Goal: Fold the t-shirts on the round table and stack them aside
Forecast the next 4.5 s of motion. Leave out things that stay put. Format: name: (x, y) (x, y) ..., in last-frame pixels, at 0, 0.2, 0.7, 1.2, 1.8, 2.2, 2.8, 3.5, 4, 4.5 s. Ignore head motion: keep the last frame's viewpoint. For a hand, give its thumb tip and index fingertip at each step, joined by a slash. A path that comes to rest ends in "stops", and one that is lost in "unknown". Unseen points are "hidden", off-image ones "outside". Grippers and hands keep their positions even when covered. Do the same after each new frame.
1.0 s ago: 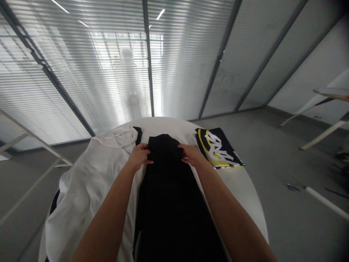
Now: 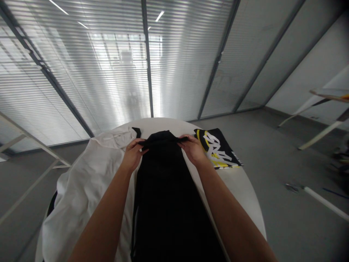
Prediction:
left hand: (144, 145)/(143, 144) (144, 150)/(142, 149) (142, 152)/(143, 158) (149, 154)/(147, 149) (158, 158)/(158, 149) (151, 153)/(147, 147) (146, 152)/(144, 147) (145, 154)/(143, 152) (145, 148)/(142, 145) (140, 147)/(142, 139)
right hand: (182, 142)/(181, 139) (183, 148)/(183, 145) (186, 155)/(185, 158) (179, 157)/(177, 152) (166, 155)/(166, 147) (170, 153)/(172, 146) (178, 151)/(177, 144) (180, 151)/(177, 149) (180, 144)/(179, 142) (183, 138)/(183, 135)

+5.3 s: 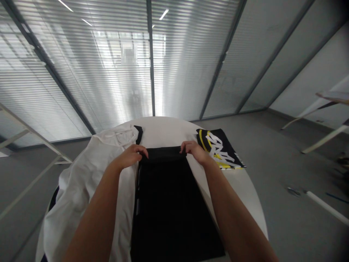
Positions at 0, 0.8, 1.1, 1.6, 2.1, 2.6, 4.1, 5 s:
plain black t-shirt: (171, 202) (171, 203) (170, 203) (170, 202) (170, 202) (171, 205) (165, 164) (163, 164)
left hand: (139, 159)/(148, 159) (145, 156)/(144, 151) (146, 158)/(144, 153) (160, 156)/(157, 148) (155, 157)/(150, 149) (147, 159)/(147, 159) (157, 149)/(157, 144) (153, 153)/(151, 146)
right hand: (186, 151)/(183, 151) (181, 155)/(180, 149) (183, 153)/(180, 149) (167, 152)/(169, 145) (171, 154)/(173, 149) (177, 154)/(177, 152) (171, 150)/(169, 145) (173, 156)/(173, 139)

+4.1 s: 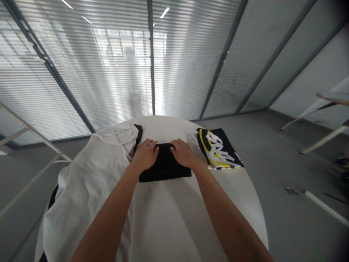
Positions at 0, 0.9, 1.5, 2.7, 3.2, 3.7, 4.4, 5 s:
plain black t-shirt: (165, 163) (163, 163) (166, 174) (169, 168) (211, 122) (219, 145) stops
left hand: (157, 148)/(157, 143) (153, 152)/(151, 145) (154, 151)/(155, 146) (145, 152)/(148, 149) stops
right hand: (171, 149)/(169, 144) (173, 155)/(173, 138) (179, 158)/(180, 159) (181, 153)/(180, 154) (229, 116)/(226, 115) (232, 148)/(232, 147) (171, 169)/(172, 157) (172, 167)/(173, 155)

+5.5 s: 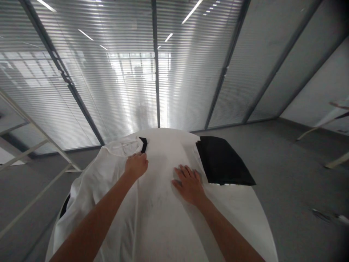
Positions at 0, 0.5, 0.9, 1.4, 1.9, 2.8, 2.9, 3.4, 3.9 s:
white t-shirt: (98, 191) (113, 194) (107, 208) (107, 209) (91, 214) (103, 215) (106, 212) (103, 228) (125, 222)
left hand: (144, 160)/(144, 160) (124, 153)/(123, 152) (159, 157)/(159, 158) (120, 167)/(121, 164) (142, 185)/(148, 180) (134, 225)/(141, 204) (122, 233)/(127, 213) (113, 252)/(123, 246) (133, 258)/(145, 235)
right hand: (174, 181)/(175, 169) (175, 181)/(176, 169) (174, 181)/(176, 170) (175, 182)/(176, 170) (177, 182)/(176, 174) (150, 189)/(149, 187) (152, 186)/(152, 187) (188, 154)/(188, 155) (151, 216)/(154, 208)

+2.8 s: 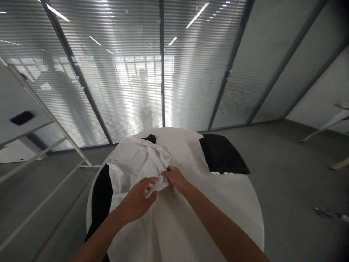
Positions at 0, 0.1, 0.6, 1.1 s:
white t-shirt: (134, 183) (135, 183) (141, 184) (150, 188)
left hand: (155, 192)/(158, 180) (146, 198)/(147, 187) (145, 202)/(150, 202) (156, 210)/(163, 199)
right hand: (162, 173)/(162, 172) (164, 171)/(164, 171) (193, 145)/(193, 146) (166, 189)/(167, 185)

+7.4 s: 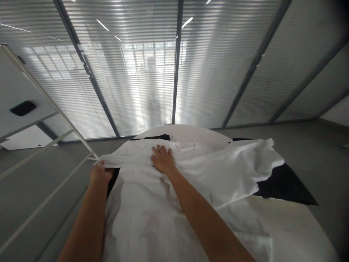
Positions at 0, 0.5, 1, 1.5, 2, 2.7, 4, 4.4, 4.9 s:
white t-shirt: (164, 200) (171, 198) (171, 199) (171, 200) (171, 201) (172, 200) (176, 197) (174, 200) (176, 201)
left hand: (110, 156)/(110, 156) (149, 163)/(156, 159) (147, 161)/(150, 158) (146, 162)/(147, 157) (146, 164)/(148, 157) (154, 165)/(155, 157) stops
right hand: (153, 156)/(153, 148) (163, 141)/(158, 141) (167, 153)/(164, 144) (164, 154)/(162, 148) (161, 156)/(161, 149) (167, 152)/(166, 147) (172, 137)/(171, 135) (172, 150)/(172, 143) (230, 147)/(230, 142)

